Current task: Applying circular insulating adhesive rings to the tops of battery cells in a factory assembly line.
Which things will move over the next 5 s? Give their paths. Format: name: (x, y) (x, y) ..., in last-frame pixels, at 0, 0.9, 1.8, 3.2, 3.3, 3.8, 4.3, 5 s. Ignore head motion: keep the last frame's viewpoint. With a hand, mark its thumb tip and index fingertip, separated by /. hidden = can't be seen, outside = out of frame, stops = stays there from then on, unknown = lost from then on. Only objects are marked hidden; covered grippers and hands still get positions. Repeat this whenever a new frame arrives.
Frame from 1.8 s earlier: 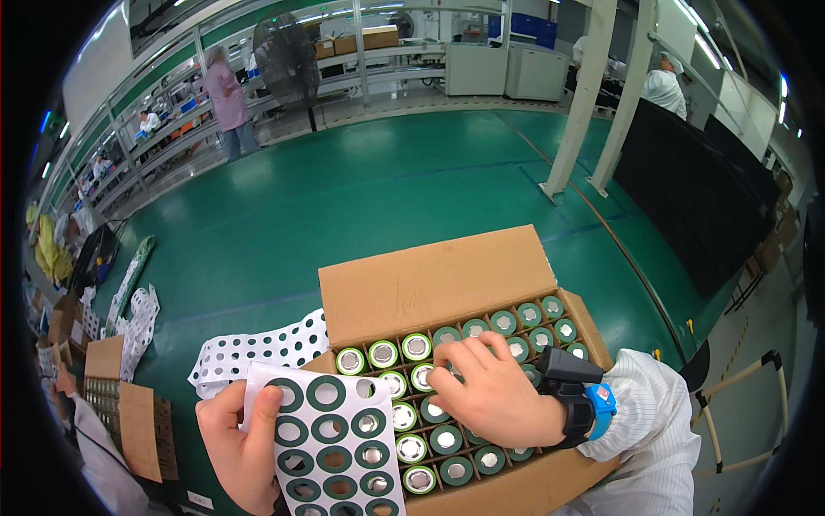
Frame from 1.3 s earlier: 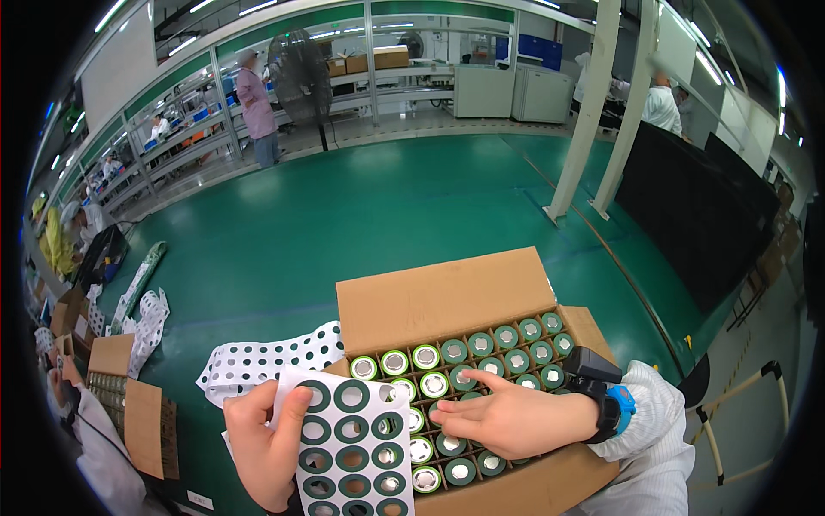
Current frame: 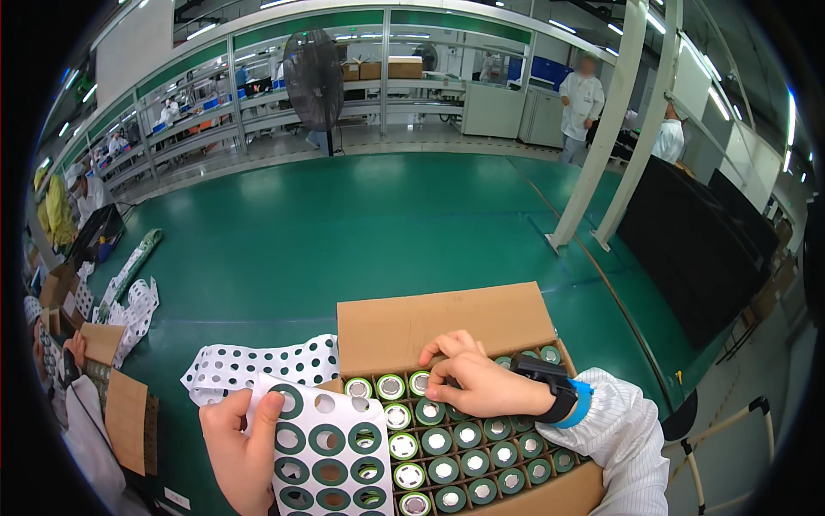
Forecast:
white backing sheet of green ring stickers: (330, 451) (333, 453) (335, 452) (385, 472) (387, 476) (398, 477) (416, 477) (358, 468)
green insulating ring: (285, 401) (289, 405) (292, 406) (367, 424) (372, 429) (386, 432) (386, 430) (422, 379)
green insulating ring: (365, 437) (368, 441) (370, 443) (435, 470) (435, 473) (444, 471) (454, 463) (399, 462)
green insulating ring: (327, 440) (330, 442) (333, 444) (398, 467) (400, 470) (409, 466) (421, 464) (363, 461)
green insulating ring: (287, 439) (291, 441) (292, 443) (359, 460) (361, 464) (372, 460) (383, 464) (324, 455)
green insulating ring: (367, 470) (371, 472) (373, 474) (428, 502) (427, 504) (438, 499) (453, 493) (397, 492)
green insulating ring: (330, 472) (333, 474) (335, 476) (390, 498) (391, 501) (401, 495) (419, 495) (361, 491)
left hand: (268, 399)/(250, 405) (272, 402)/(255, 407) (275, 403)/(257, 407) (362, 426)/(336, 438) (374, 430)/(351, 438) (380, 425)/(366, 420) (367, 423)/(354, 436) (303, 418)/(299, 424)
right hand: (428, 396)/(442, 395) (430, 400)/(442, 398) (434, 400)/(443, 398) (413, 426)/(413, 401) (393, 439)/(390, 409) (387, 448)/(385, 411) (397, 429)/(398, 413) (422, 360)/(434, 363)

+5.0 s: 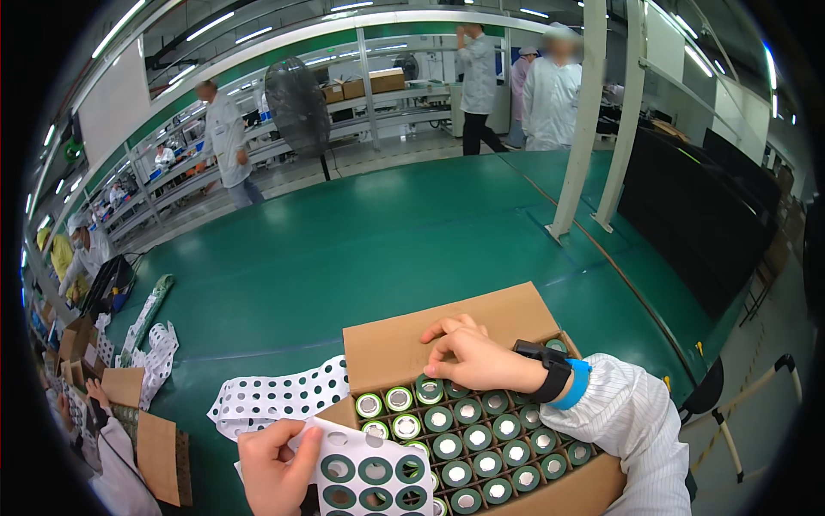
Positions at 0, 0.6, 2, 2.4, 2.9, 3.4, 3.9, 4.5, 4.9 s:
white backing sheet of green ring stickers: (371, 477) (372, 474) (373, 472) (373, 473) (374, 475) (367, 470) (377, 466) (370, 466) (356, 466)
green insulating ring: (410, 470) (408, 468) (411, 470) (411, 471) (411, 471) (402, 446) (406, 439) (410, 432) (412, 436)
green insulating ring: (375, 471) (373, 470) (377, 471) (377, 472) (376, 471) (364, 453) (383, 442) (380, 432) (363, 427)
green insulating ring: (338, 468) (335, 467) (339, 467) (339, 468) (340, 467) (325, 454) (347, 452) (345, 430) (327, 425)
green insulating ring: (410, 498) (409, 496) (411, 498) (411, 499) (410, 499) (407, 476) (408, 449) (407, 460) (395, 459)
green insulating ring: (375, 499) (373, 498) (375, 498) (375, 499) (374, 499) (371, 481) (377, 458) (374, 460) (362, 459)
left hand: (315, 435)/(313, 442) (313, 433)/(312, 439) (319, 434)/(313, 439) (319, 436)/(313, 440) (320, 434)/(314, 436) (292, 413)/(294, 430) (344, 449)/(311, 405) (331, 435)/(310, 432) (318, 425)/(297, 441)
right hand: (427, 369)/(440, 371) (427, 379)/(441, 383) (428, 382)/(441, 382) (430, 382)/(440, 379) (436, 372)/(441, 359) (436, 413)/(429, 396) (418, 432)/(401, 403) (415, 433)/(411, 415) (417, 431)/(418, 423)

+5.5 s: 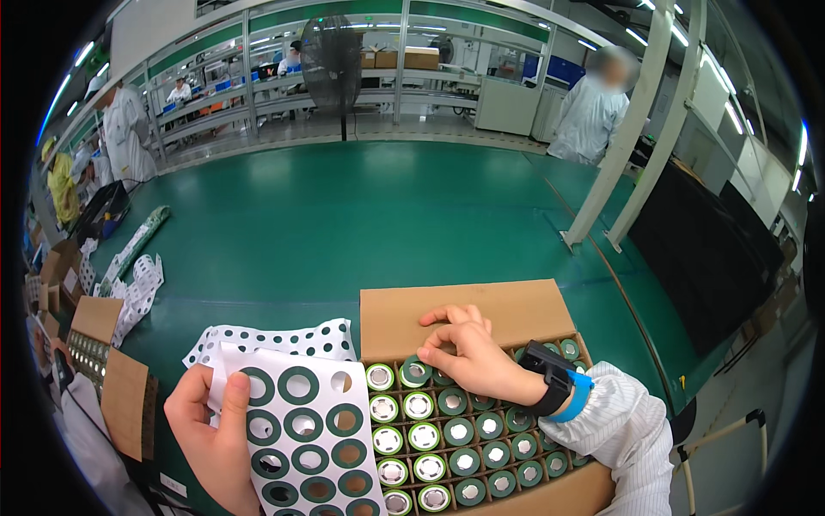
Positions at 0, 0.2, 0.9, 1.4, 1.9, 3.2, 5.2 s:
white backing sheet of green ring stickers: (307, 436) (310, 434) (309, 433) (312, 429) (315, 426) (311, 447) (281, 444)
green insulating ring: (298, 384) (302, 385) (306, 390) (309, 391) (310, 390) (309, 397) (383, 374)
green insulating ring: (255, 386) (260, 386) (261, 390) (264, 391) (267, 390) (266, 394) (240, 379)
green insulating ring: (344, 419) (348, 420) (350, 423) (353, 424) (353, 423) (351, 434) (317, 423)
green insulating ring: (303, 424) (307, 425) (309, 429) (311, 429) (312, 428) (310, 435) (279, 421)
left hand: (238, 377)/(224, 375) (242, 372)/(237, 394) (238, 378)/(226, 378) (242, 379)/(225, 376) (250, 381)/(234, 383) (249, 384)/(233, 380) (222, 375)/(231, 390)
right hand: (423, 356)/(428, 358) (422, 358)/(430, 361) (422, 361)/(431, 363) (420, 363)/(429, 365) (421, 363)/(431, 366) (422, 396)/(406, 375) (386, 360)/(398, 363)

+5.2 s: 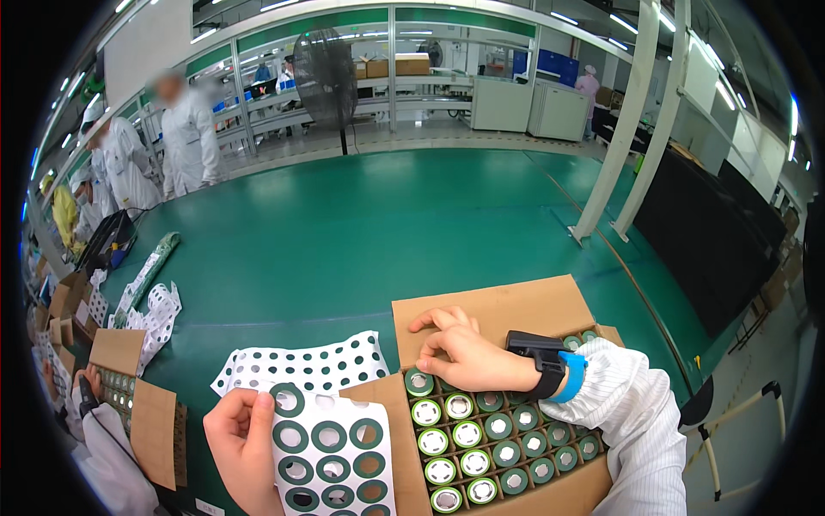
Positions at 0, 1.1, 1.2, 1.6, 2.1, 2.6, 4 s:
white backing sheet of green ring stickers: (333, 458) (336, 457) (336, 458) (337, 457) (338, 456) (338, 456) (403, 470)
green insulating ring: (286, 400) (293, 401) (293, 401) (295, 402) (297, 402) (297, 402) (399, 417)
green insulating ring: (366, 433) (370, 434) (370, 435) (373, 435) (374, 436) (374, 436) (453, 458)
green insulating ring: (329, 436) (334, 438) (334, 439) (335, 439) (337, 440) (338, 440) (422, 455)
left hand: (267, 398)/(278, 412) (265, 400)/(254, 395) (266, 400)/(256, 395) (267, 401)/(256, 396) (269, 401)/(257, 396) (270, 402)/(256, 398) (375, 412)/(369, 429)
right hand: (421, 367)/(432, 368) (423, 371)/(434, 373) (425, 371)/(434, 373) (425, 370)/(433, 373) (424, 374)/(435, 375) (427, 369)/(435, 369) (412, 415)/(411, 399)

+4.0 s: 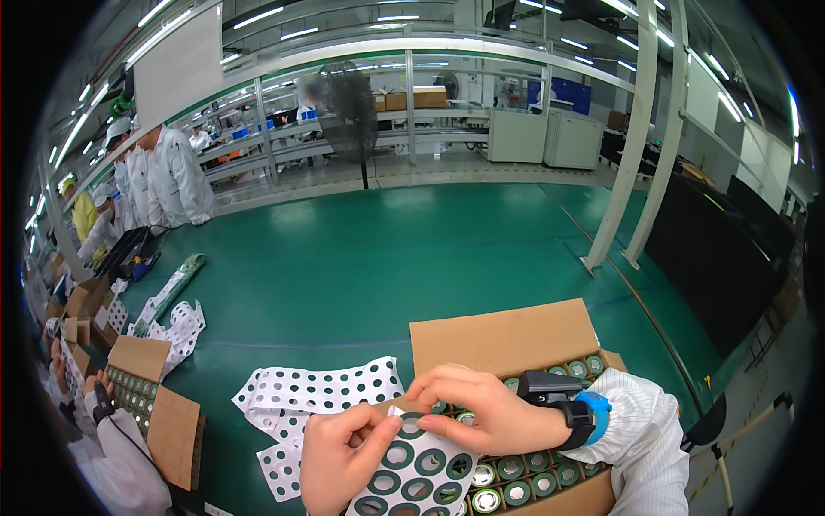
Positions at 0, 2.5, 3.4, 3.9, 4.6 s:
white backing sheet of green ring stickers: (412, 475) (357, 470) (369, 463) (380, 477) (406, 454)
green insulating ring: (411, 424) (467, 424) stops
green insulating ring: (459, 466) (397, 464) (403, 448) (421, 476) (462, 436)
green insulating ring: (431, 462) (361, 467) (367, 453) (388, 479) (427, 429)
left hand: (390, 423)/(385, 438) (299, 413)/(306, 430) (298, 399)/(313, 404) (337, 427)/(334, 423) (374, 441)/(360, 402)
right hand: (423, 425)/(423, 411) (476, 418)/(485, 416) (472, 445)/(473, 433) (469, 475)/(469, 445) (464, 442)/(449, 416)

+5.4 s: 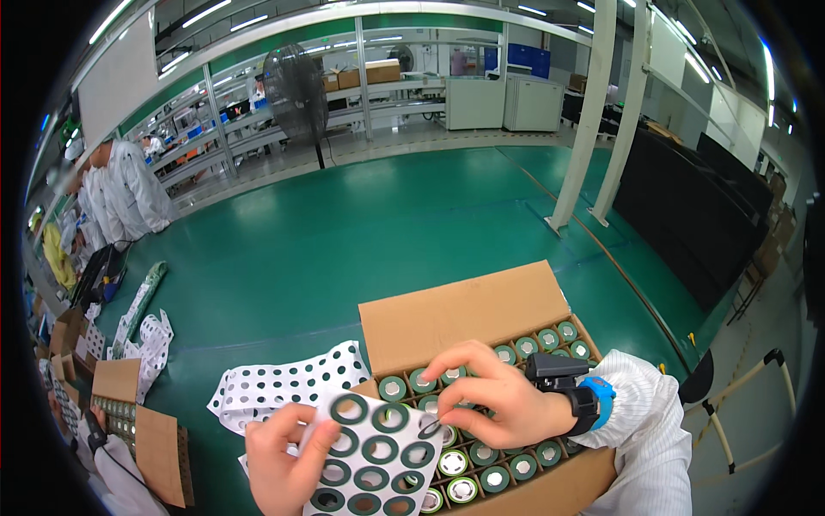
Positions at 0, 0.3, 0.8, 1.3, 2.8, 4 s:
white backing sheet of green ring stickers: (374, 459) (318, 447) (323, 449) (325, 450) (331, 450) (364, 457)
green insulating ring: (429, 427) (447, 432) (443, 437) (444, 438) (443, 439) hidden
green insulating ring: (389, 417) (313, 396) (318, 399) (322, 400) (331, 402) (382, 410)
left hand: (331, 430)/(319, 428) (264, 408)/(267, 414) (259, 409)/(249, 401) (262, 411)/(249, 399) (271, 411)/(256, 398) (323, 419)/(324, 427)
right hand: (445, 419)/(449, 413) (449, 421)/(458, 419) (442, 425)/(456, 425) (443, 428)/(455, 426) (451, 432)/(457, 426) (475, 427)/(455, 426)

